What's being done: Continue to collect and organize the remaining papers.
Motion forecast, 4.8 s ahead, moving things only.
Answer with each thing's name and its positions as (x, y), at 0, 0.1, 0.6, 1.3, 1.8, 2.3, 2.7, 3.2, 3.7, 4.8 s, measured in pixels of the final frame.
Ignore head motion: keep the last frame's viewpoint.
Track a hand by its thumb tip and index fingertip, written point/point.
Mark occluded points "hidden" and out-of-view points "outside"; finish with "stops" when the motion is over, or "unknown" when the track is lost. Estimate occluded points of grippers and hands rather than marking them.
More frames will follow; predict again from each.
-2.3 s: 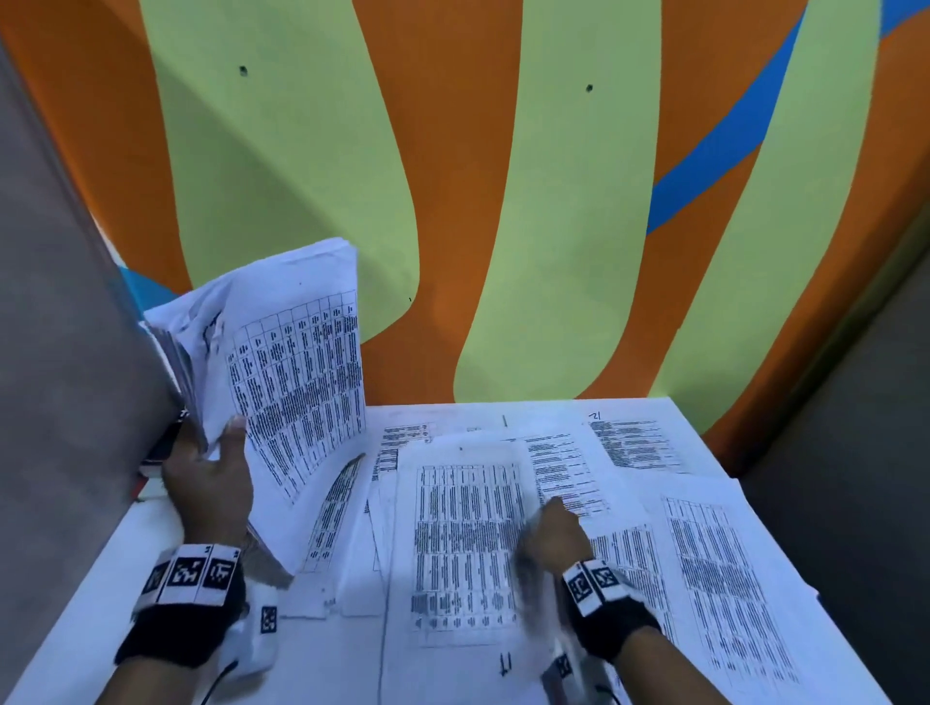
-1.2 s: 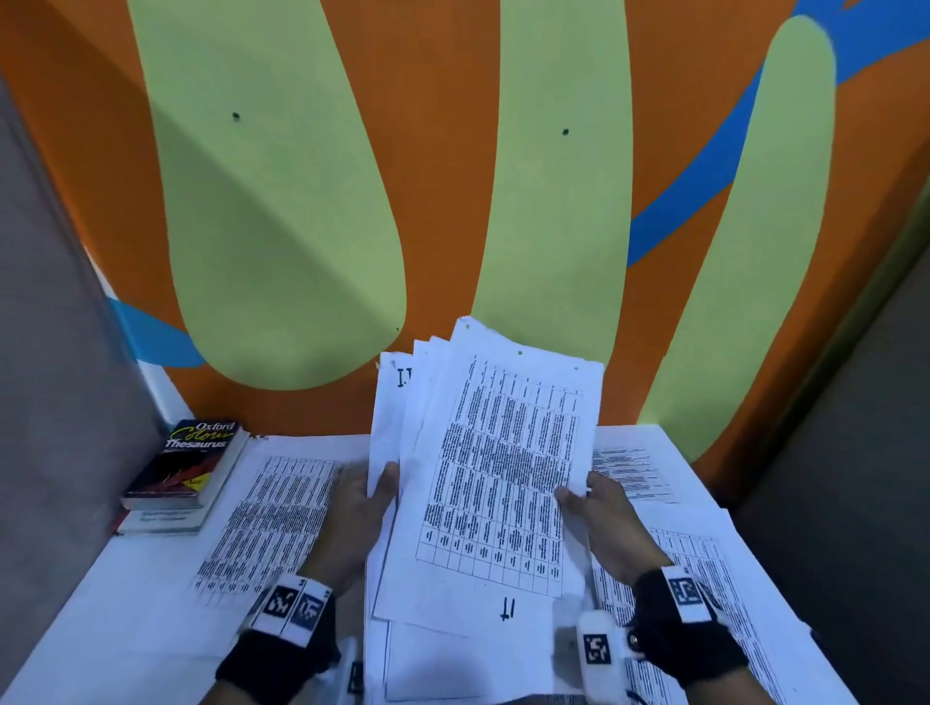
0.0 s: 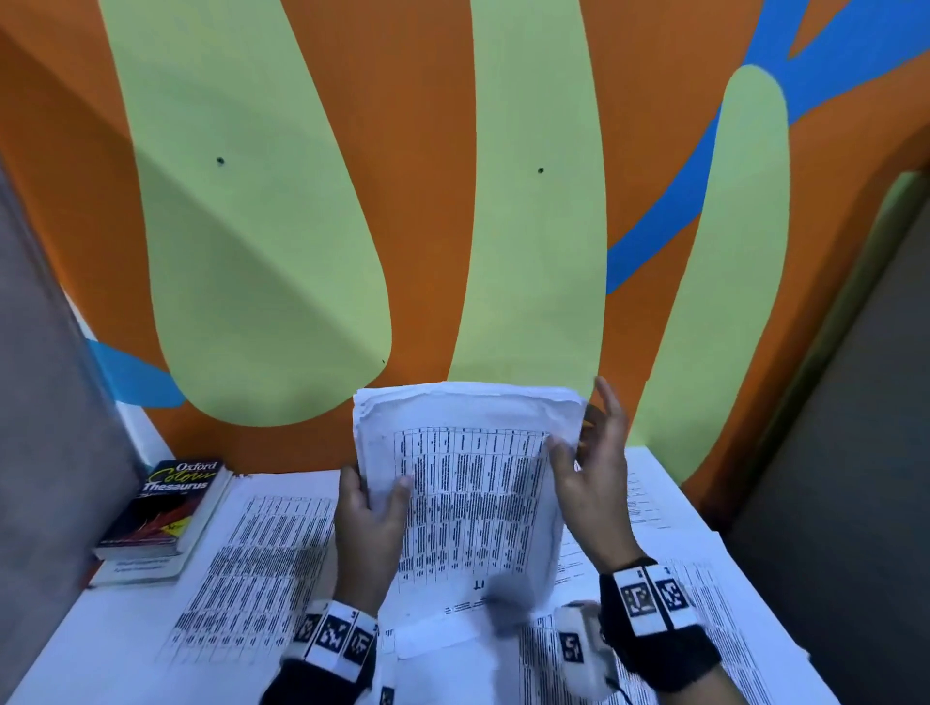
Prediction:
thick stack of printed papers: (468, 501) (467, 495) (470, 491) (433, 506) (301, 443) (307, 451) (281, 455) (342, 438) (393, 438) (422, 451)
printed sheet with notched edge: (535, 553) (535, 553) (535, 553) (535, 553) (467, 553) (476, 565) (472, 520) (622, 506) (559, 608) (678, 638)
printed sheets marked HR: (719, 618) (719, 618) (719, 618) (719, 618) (719, 618) (719, 618) (719, 618) (719, 618) (719, 618) outside
left hand: (409, 480)/(391, 467) (400, 476)/(393, 463) (401, 467)/(399, 467) (386, 487)/(377, 513) (257, 445)/(252, 470) (264, 453)/(255, 482) (246, 461)/(238, 472) (309, 443)/(294, 452) (359, 442)/(348, 452) (389, 456)/(378, 486)
right hand: (554, 435)/(593, 381) (541, 452)/(579, 402) (540, 469)/(541, 479) (509, 488)/(504, 478) (478, 535)/(455, 494) (481, 522)/(473, 488) (492, 489)/(495, 481) (648, 506)/(664, 509) (596, 626)/(632, 610) (757, 662)/(765, 657)

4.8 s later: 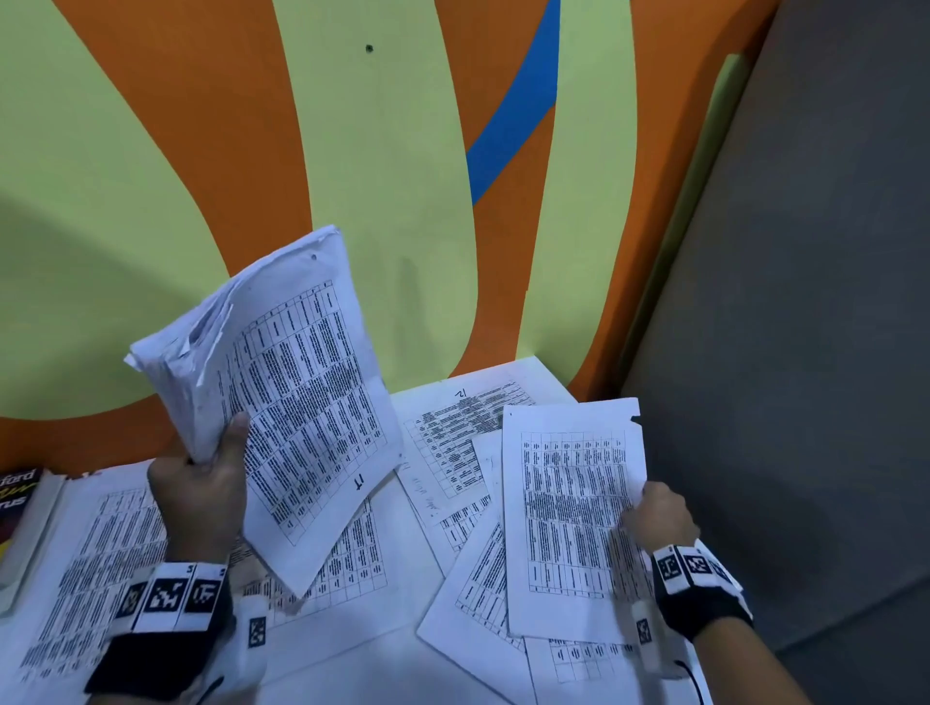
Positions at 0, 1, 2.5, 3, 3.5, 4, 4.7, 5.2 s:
thick stack of printed papers: (288, 404) (337, 404) (446, 442) (442, 425) (386, 387) (319, 386) (299, 376) (306, 362)
printed sheet with notched edge: (571, 516) (507, 411) hidden hidden hidden hidden hidden hidden
printed sheets marked HR: (589, 661) (463, 602) hidden hidden hidden hidden hidden hidden
printed table sheet: (477, 599) (477, 599) (477, 599) (477, 599) (499, 568) (525, 563) (527, 573) (527, 573)
printed sheet marked 12: (462, 433) (462, 433) (462, 433) (462, 433) (462, 433) (462, 433) (469, 374) (524, 485)
left hand: (245, 418)/(240, 453) (344, 420)/(345, 433) (374, 406)/(366, 380) (399, 421)/(384, 407) (342, 390)/(330, 445) (292, 396)/(277, 434) (276, 387)/(266, 428) (290, 381)/(264, 427)
right hand: (634, 516)/(640, 510) (569, 436)/(560, 411) (511, 381)/(522, 338) (510, 401)/(504, 373) (515, 487)/(544, 457) (539, 498)/(575, 452) (492, 467)/(483, 461) (604, 535)/(593, 527)

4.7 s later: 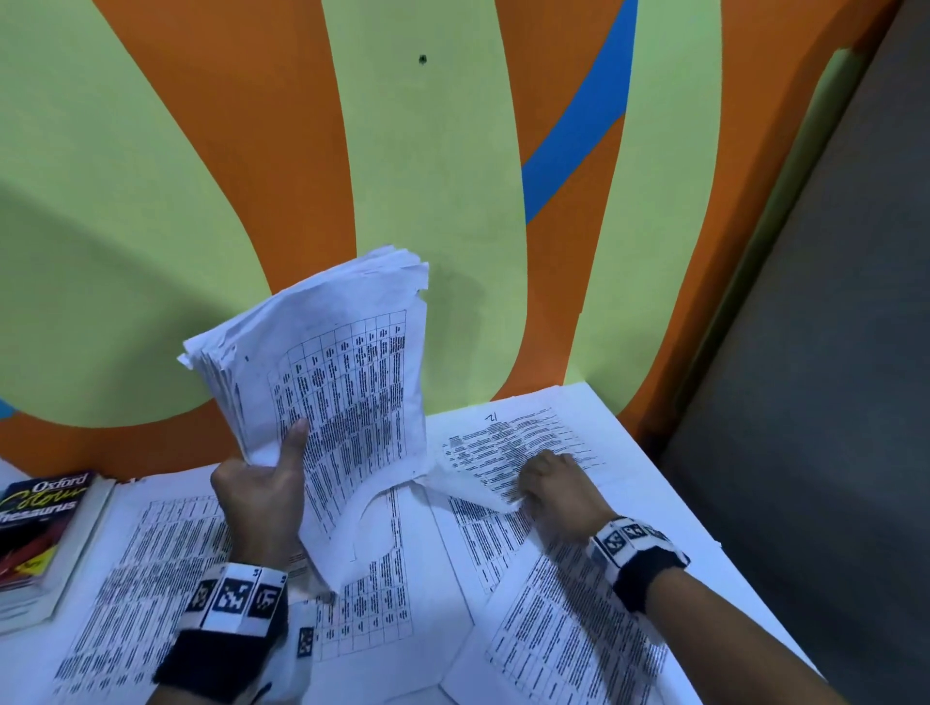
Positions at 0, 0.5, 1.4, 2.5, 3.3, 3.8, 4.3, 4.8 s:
thick stack of printed papers: (331, 407) (339, 394) (339, 421) (239, 431) (263, 410) (378, 449) (403, 472) (413, 469)
printed table sheet: (567, 637) (567, 637) outside hidden hidden hidden hidden hidden
printed sheet marked 12: (516, 454) (575, 590) (562, 626) (492, 582) (360, 547) (312, 472) hidden hidden
printed table sheet: (487, 538) (487, 538) (487, 538) (446, 439) (380, 294) (403, 222) hidden hidden
left hand: (306, 419)/(295, 461) (321, 414)/(291, 463) (315, 438)/(292, 479) (212, 441)/(190, 474) (316, 440)/(335, 441) (316, 440)/(286, 419) (346, 469)/(309, 427) (365, 467)/(332, 430)
right hand: (532, 509)/(524, 501) (660, 605)/(647, 593) (609, 558)/(660, 576) (531, 507)/(540, 468) (482, 442)/(472, 422) (465, 400)/(473, 364) (476, 427)/(502, 376) (473, 440)/(482, 403)

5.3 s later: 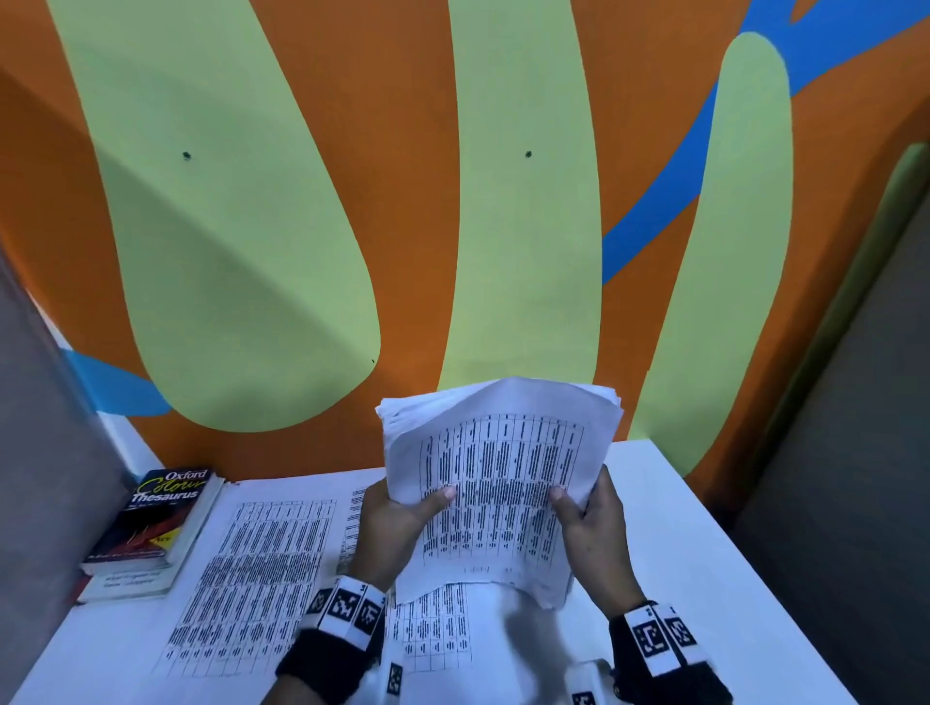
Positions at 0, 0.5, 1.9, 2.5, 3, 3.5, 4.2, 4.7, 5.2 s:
thick stack of printed papers: (494, 491) (420, 462) (110, 463) (94, 472) (80, 480) (117, 471) (111, 523) (278, 525) (398, 533)
printed table sheet: (250, 584) (250, 584) (198, 605) (322, 547) (310, 518) (353, 563) (313, 560) (322, 511) (347, 546)
printed table sheet: (353, 526) (353, 526) (353, 526) (353, 526) (217, 585) (306, 600) hidden hidden hidden
printed table sheet: (433, 632) (433, 632) (433, 632) (433, 632) (433, 632) outside outside (454, 696) outside
left hand: (453, 494)/(439, 476) (379, 466)/(364, 501) (44, 501)/(47, 544) unknown
right hand: (554, 490)/(561, 468) (518, 457)/(538, 440) (299, 549)/(340, 513) (367, 571)/(369, 579) (377, 538)/(382, 541) (458, 544)/(471, 547) (425, 542)/(436, 533) (426, 480)/(435, 480) (453, 509)/(455, 488)

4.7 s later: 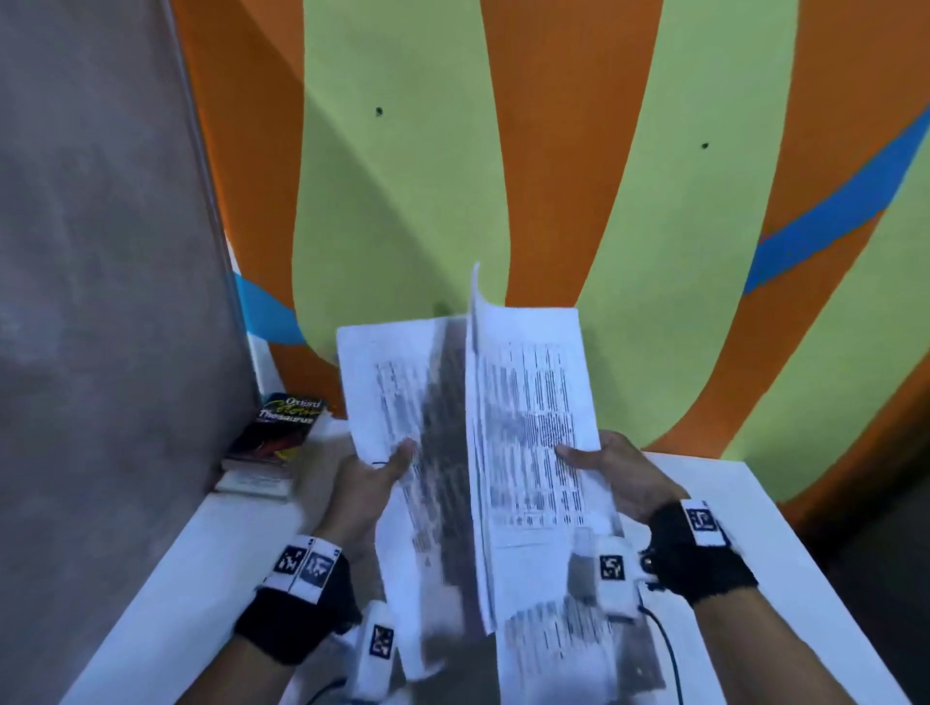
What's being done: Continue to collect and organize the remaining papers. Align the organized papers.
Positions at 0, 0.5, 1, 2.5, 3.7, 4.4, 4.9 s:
thick stack of printed papers: (410, 458) (510, 491) (549, 468) (568, 410) (548, 429) (552, 459) (541, 466)
printed table sheet: (535, 443) (518, 476) hidden hidden hidden hidden hidden
printed table sheet: (559, 647) (549, 679) hidden hidden hidden hidden hidden
left hand: (412, 443)/(408, 425) (469, 448)/(467, 450) (499, 437)/(467, 423) (511, 362)/(489, 337) (508, 369)/(498, 328) (455, 414)/(457, 394) (456, 451)/(435, 429)
right hand: (549, 448)/(549, 450) (561, 481)/(561, 462) (610, 432)/(637, 390) (637, 370)/(649, 354) (612, 407)/(607, 404) (656, 464)/(654, 450) (639, 486)/(646, 478)

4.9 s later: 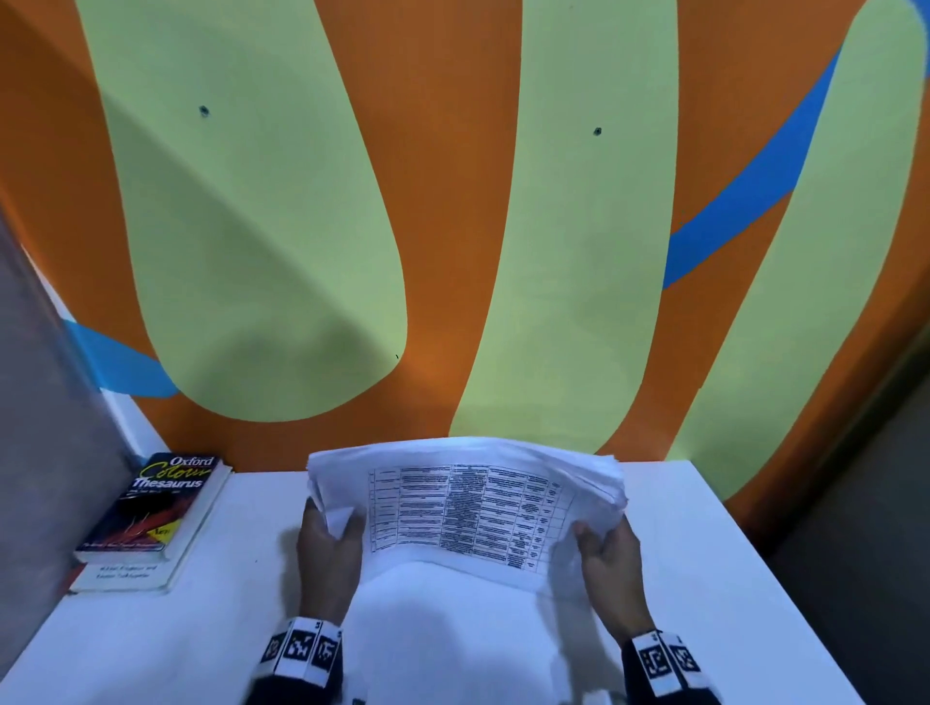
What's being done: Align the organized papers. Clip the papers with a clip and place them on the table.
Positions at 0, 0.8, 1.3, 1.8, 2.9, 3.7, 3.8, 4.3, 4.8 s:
thick stack of printed papers: (465, 512) (461, 495) (465, 511) (444, 495) (348, 497) outside outside outside (194, 483)
left hand: (364, 507)/(338, 483) (347, 479)/(330, 453) (362, 491)/(332, 457) (386, 441)/(405, 429) (286, 491)/(286, 492) outside outside outside (133, 470)/(139, 492)
right hand: (576, 519)/(582, 511) (582, 482)/(589, 483) (579, 508)/(587, 479) (494, 449)/(497, 401) (426, 467)/(420, 450) (146, 552)/(128, 483) (136, 556)/(123, 492) (129, 541)/(153, 483) (335, 395)/(353, 319)

